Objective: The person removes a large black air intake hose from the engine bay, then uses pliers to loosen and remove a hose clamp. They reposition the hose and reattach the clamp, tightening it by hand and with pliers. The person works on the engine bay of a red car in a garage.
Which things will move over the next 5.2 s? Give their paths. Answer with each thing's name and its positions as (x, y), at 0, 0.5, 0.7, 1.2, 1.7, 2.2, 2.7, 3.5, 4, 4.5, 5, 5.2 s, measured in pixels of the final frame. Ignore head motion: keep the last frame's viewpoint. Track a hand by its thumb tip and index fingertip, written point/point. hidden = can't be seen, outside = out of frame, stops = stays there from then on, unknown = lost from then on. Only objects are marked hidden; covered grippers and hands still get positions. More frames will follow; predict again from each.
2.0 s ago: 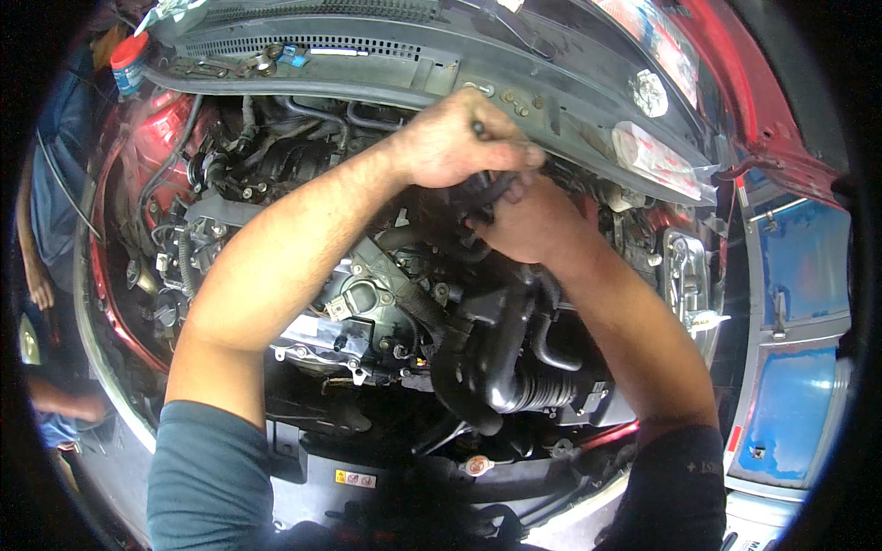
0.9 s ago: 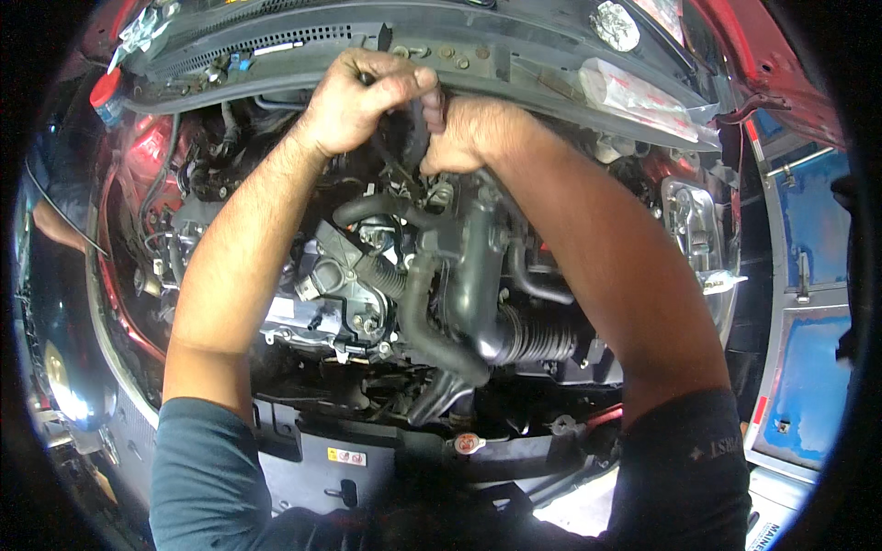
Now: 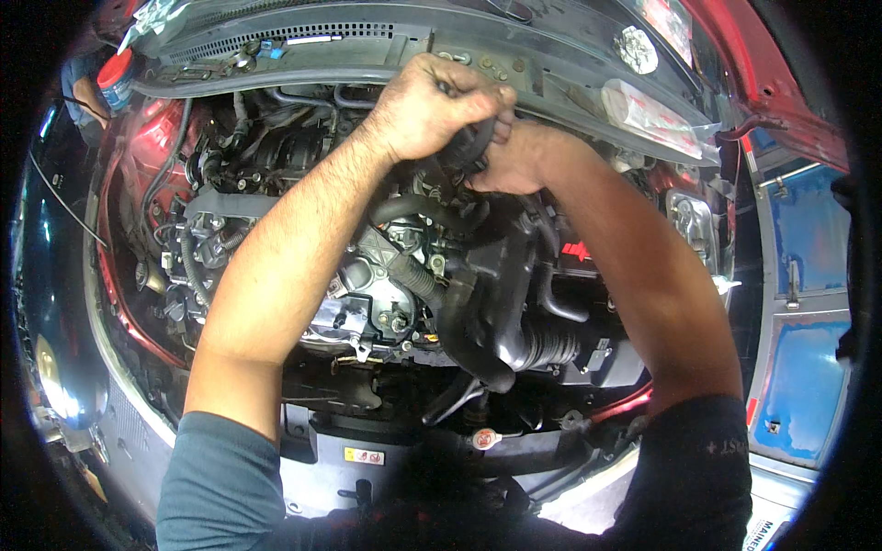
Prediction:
large black air intake hose: (499, 269) (501, 268) (496, 275) (495, 260) (508, 249) (504, 249) (504, 249) (495, 262) (497, 238) (506, 253) (671, 286) (696, 276)
large slip-joint pliers: (452, 154) (467, 159) (475, 169) (478, 170) (361, 164) (197, 407) (404, 461) (336, 478) (348, 503) stops
metal ring hose clamp: hidden hidden hidden hidden hidden hidden hidden hidden hidden (400, 145) (513, 110) (560, 79)
left hand: (514, 101)/(502, 112) (538, 115)/(525, 120) (527, 119)/(512, 129) (511, 84)/(495, 109) (180, 98)/(212, 141) (67, 424)/(101, 437) (312, 484)/(327, 447) (336, 466)/(325, 452) (350, 469)/(334, 449) (351, 464)/(346, 458) (352, 436)/(346, 421) (469, 228)/(456, 196)
right hand: (472, 182)/(463, 145) (476, 179)/(479, 162) (470, 182)/(470, 157) (465, 173)/(475, 144) (479, 171)/(495, 101) (397, 424)/(395, 367) (424, 479)/(421, 467) (520, 235)/(551, 190) (482, 176)/(528, 124) (475, 202)/(527, 134) (674, 242)/(731, 166) (711, 217)/(748, 152)

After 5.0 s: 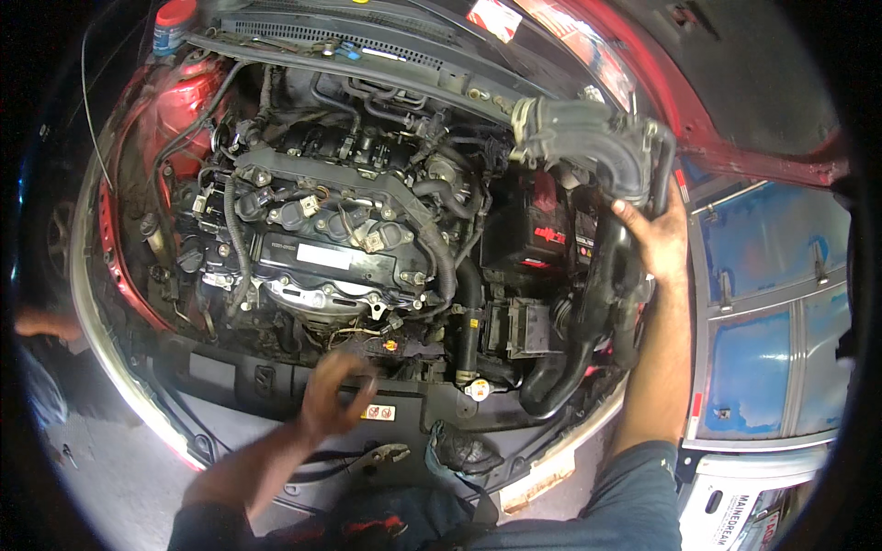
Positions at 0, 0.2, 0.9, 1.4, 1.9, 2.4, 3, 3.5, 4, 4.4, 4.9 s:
large black air intake hose: (613, 241) (629, 238) (636, 236) (627, 222) (574, 225) (603, 256) (697, 325) (644, 360) (652, 346) (641, 339) (619, 342)
metal ring hose clamp: (522, 131) (549, 117) (557, 108) (538, 115) (484, 136) (490, 149) (661, 248) (615, 273) (595, 252) (574, 237) (506, 243)
left hand: (375, 381)/(370, 366) (480, 206)/(465, 187) (502, 174)/(492, 147) (498, 174)/(495, 165) (500, 225)/(489, 194) (438, 196)/(455, 183) (650, 309)/(638, 282) (642, 325)/(625, 294) (598, 290)/(585, 263) (585, 290)/(580, 256) (527, 293)/(525, 262)
right hand: (613, 202)/(645, 166) (633, 190)/(658, 160) (648, 188)/(665, 163) (635, 188)/(654, 158) (585, 192)/(602, 157) (633, 250)/(648, 190) (742, 293)/(786, 243) (677, 304)/(697, 218) (635, 259)/(625, 200) (622, 256)/(610, 207) (558, 246)/(545, 214)

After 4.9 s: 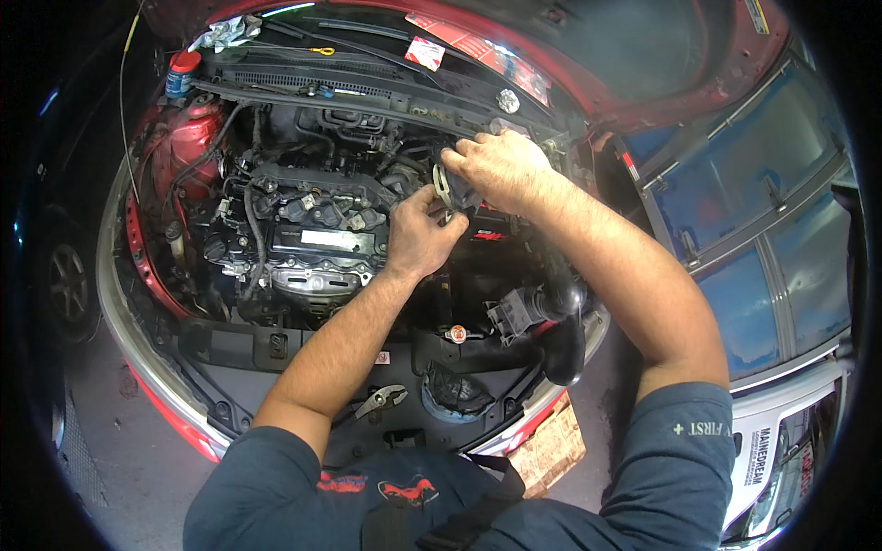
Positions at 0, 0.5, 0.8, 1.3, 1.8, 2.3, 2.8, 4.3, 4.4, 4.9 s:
large black air intake hose: (551, 255) (559, 246) (572, 245) (532, 234) (496, 243) stops
metal ring hose clamp: (441, 186) (416, 282) hidden hidden hidden hidden hidden (319, 344) stops
left hand: (461, 214)/(456, 198) (415, 211)/(416, 209) (405, 254)/(406, 255) (316, 347)/(313, 334) (327, 341)/(317, 339) (327, 334)/(318, 332) (368, 399)/(363, 395) (336, 395)/(326, 383) (333, 388)/(323, 378) (302, 360)/(292, 351)
right hand: (472, 180)/(461, 163) (500, 170)/(484, 156) (523, 168)/(502, 147) (459, 172)/(456, 162) (416, 198)/(401, 190) (606, 371)/(626, 347) (493, 544)/(498, 540) (442, 528)/(449, 522) (446, 523)/(454, 516) (416, 512)/(439, 498)

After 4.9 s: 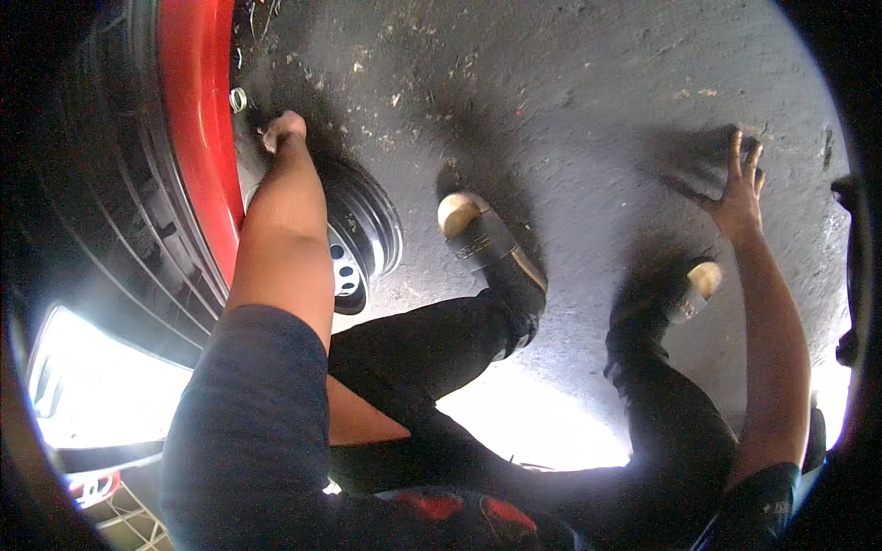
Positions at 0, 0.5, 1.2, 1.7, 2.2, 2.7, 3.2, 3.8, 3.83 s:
metal ring hose clamp: (237, 99) (237, 99) (234, 107) (309, 61) (446, 446) hidden hidden hidden hidden
left hand: (285, 117)/(268, 129) (245, 103)/(233, 117) (235, 101)/(232, 113) (292, 86)/(310, 81) (450, 446)/(463, 416) unknown
right hand: (701, 194)/(735, 128) (718, 211)/(747, 145) (714, 220)/(747, 147) (691, 214)/(733, 142) (482, 432)/(490, 384) unknown

